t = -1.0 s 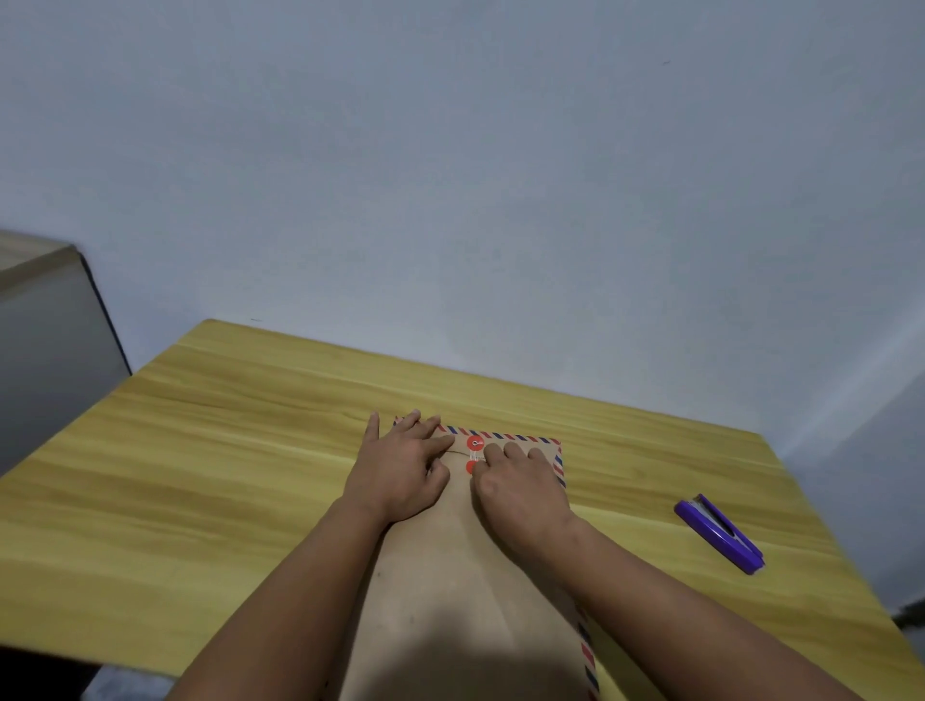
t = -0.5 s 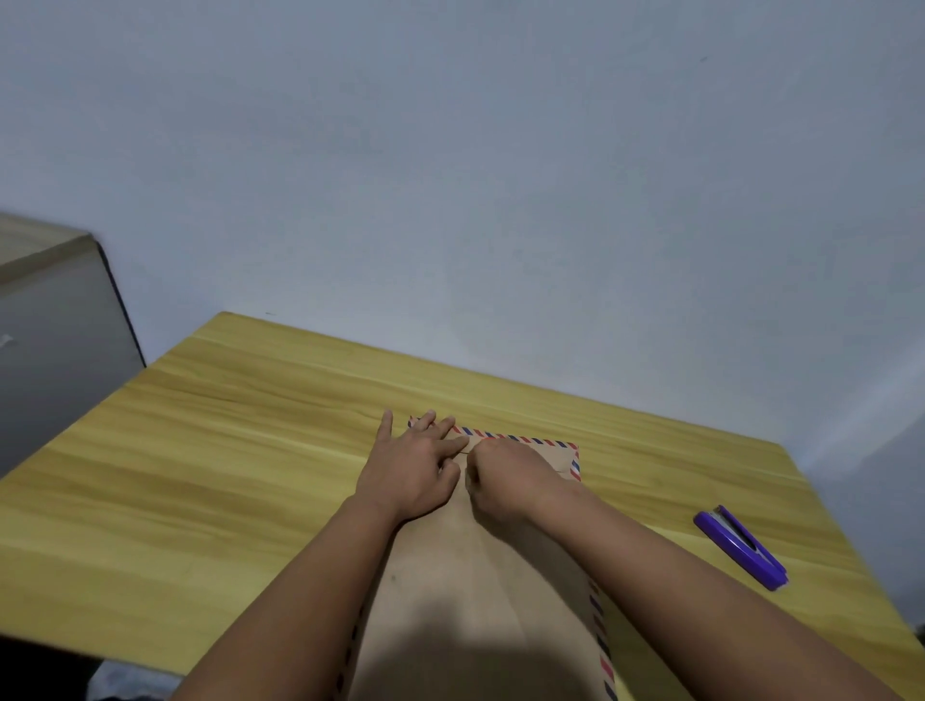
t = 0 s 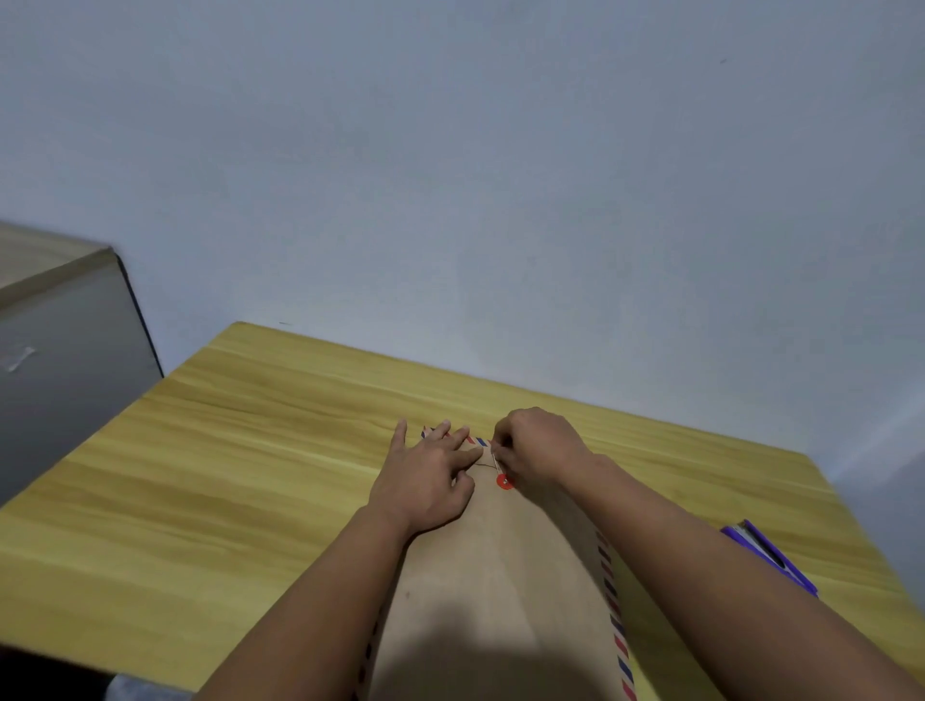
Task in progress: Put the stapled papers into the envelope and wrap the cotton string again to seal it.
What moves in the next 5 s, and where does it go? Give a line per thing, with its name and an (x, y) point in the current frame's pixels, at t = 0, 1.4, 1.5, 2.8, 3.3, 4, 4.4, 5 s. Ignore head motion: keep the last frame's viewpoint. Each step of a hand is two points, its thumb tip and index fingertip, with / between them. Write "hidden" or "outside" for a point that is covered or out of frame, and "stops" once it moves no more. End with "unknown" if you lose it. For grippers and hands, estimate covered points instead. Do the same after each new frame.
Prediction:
brown envelope with striped border: (499, 571) (499, 573) (498, 574) (515, 578) (575, 532) (547, 520) (527, 526) (520, 501)
left hand: (462, 473)/(482, 447) (462, 472)/(483, 447) (462, 472)/(483, 447) (494, 480)/(489, 438) (634, 429)/(654, 381) (505, 422)/(475, 357) (516, 512)/(498, 460) (508, 485)/(492, 439)
right hand: (500, 442)/(500, 453) (500, 454)/(509, 458) (501, 455)/(512, 454) (612, 468)/(627, 479) (685, 294)/(670, 324) (631, 497)/(670, 453) (561, 504)/(592, 480) (552, 480)/(583, 458)

